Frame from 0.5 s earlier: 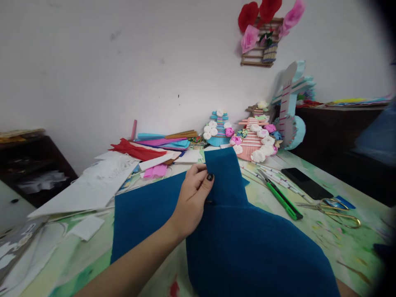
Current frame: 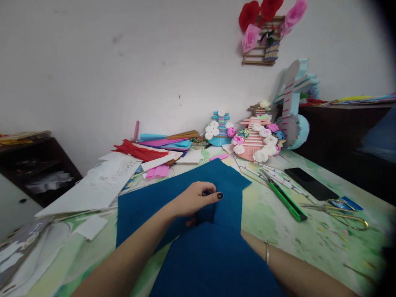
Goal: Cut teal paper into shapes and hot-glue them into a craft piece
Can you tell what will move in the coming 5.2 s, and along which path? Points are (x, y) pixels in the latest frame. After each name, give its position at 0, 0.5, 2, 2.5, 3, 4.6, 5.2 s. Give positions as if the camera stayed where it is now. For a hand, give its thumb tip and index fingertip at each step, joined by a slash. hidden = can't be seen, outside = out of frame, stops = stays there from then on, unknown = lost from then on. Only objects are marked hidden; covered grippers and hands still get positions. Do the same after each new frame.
teal paper-covered guitar-shaped craft piece: (213, 260) (209, 246) (276, 219) (279, 278) (273, 290) (272, 249) (269, 244)
left hand: (223, 195)/(216, 202) (207, 186)/(205, 186) (157, 217)/(155, 219) (144, 276)/(138, 287) outside (143, 241)/(139, 236) (238, 214)/(239, 197)

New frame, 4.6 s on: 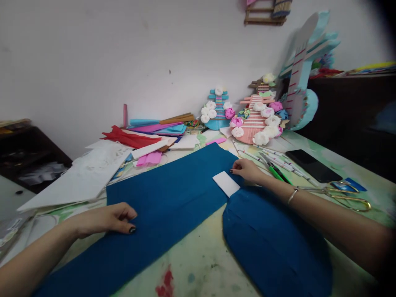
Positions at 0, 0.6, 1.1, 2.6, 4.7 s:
teal paper-covered guitar-shaped craft piece: (269, 235) (266, 229) (263, 228) (261, 250) (257, 249)
left hand: (132, 232)/(130, 226) (234, 202)/(236, 183) (236, 209)/(233, 183) (194, 195)/(184, 192) (248, 183)/(257, 185)
right hand: (231, 171)/(234, 172) (231, 170)/(232, 173) (232, 174)/(234, 177) (239, 182)/(244, 188) (358, 200)/(345, 200)

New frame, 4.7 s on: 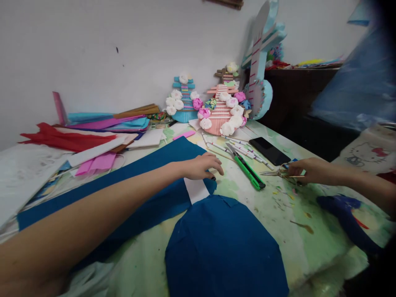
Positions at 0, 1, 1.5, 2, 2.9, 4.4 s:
gold-handled scissors: (286, 173) (278, 172) (236, 174) (231, 175) (231, 177) (232, 178)
left hand: (213, 177)/(223, 177) (215, 182)/(217, 183) stops
right hand: (301, 177)/(292, 178) (276, 180)/(286, 180) (234, 179)/(250, 178) (230, 180)/(246, 179) stops

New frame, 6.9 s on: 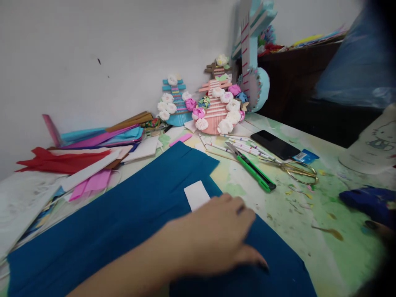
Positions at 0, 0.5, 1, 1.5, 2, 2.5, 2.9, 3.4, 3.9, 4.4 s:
teal paper-covered guitar-shaped craft piece: (263, 252) (226, 224) (244, 253) stops
blue hot glue gun: (371, 203) (301, 186) (260, 176) (227, 179) (225, 176) (225, 178) (227, 181) (231, 183) (234, 186) (229, 179)
left hand: (260, 253)/(252, 226) (257, 273)/(267, 241) (227, 235)/(204, 195) (227, 240)/(206, 197) (225, 241)/(205, 198) (222, 241)/(205, 198) unknown

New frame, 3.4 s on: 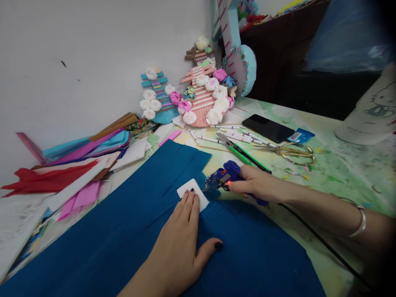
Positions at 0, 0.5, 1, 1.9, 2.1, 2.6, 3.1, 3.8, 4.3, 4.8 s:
teal paper-covered guitar-shaped craft piece: (244, 250) (244, 250) (244, 250) (244, 250) (244, 250) (244, 250) (244, 250) (234, 250) stops
blue hot glue gun: (226, 176) (231, 177) (225, 172) (231, 177) (233, 178) (241, 161) (246, 161) (255, 161) (285, 144) (236, 180)
left hand: (218, 240)/(199, 197) (219, 241)/(200, 197) (218, 240)/(200, 196) (219, 241)/(201, 197) (219, 240)/(200, 197) (208, 231)/(199, 197) (175, 181)/(190, 174) (203, 179)/(210, 181) (203, 180)/(208, 183) (198, 184)/(199, 188)
right hand: (226, 187)/(244, 194) (232, 188)/(249, 198) (221, 180)/(231, 192) (233, 188)/(243, 192) (236, 189)/(251, 193) (239, 169)/(242, 176) unknown

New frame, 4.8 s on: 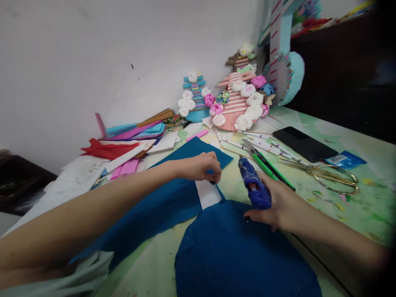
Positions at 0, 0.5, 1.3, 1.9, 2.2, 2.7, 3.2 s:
blue hot glue gun: (254, 185) (243, 195) stops
left hand: (216, 181)/(216, 185) (211, 184)/(209, 191) (215, 199)/(216, 201) (208, 199)/(214, 200) (209, 168)/(199, 180) (209, 175)/(202, 183) (204, 172)/(204, 176)
right hand: (243, 217)/(247, 187) (237, 224)/(245, 200) (238, 223)/(246, 203) stops

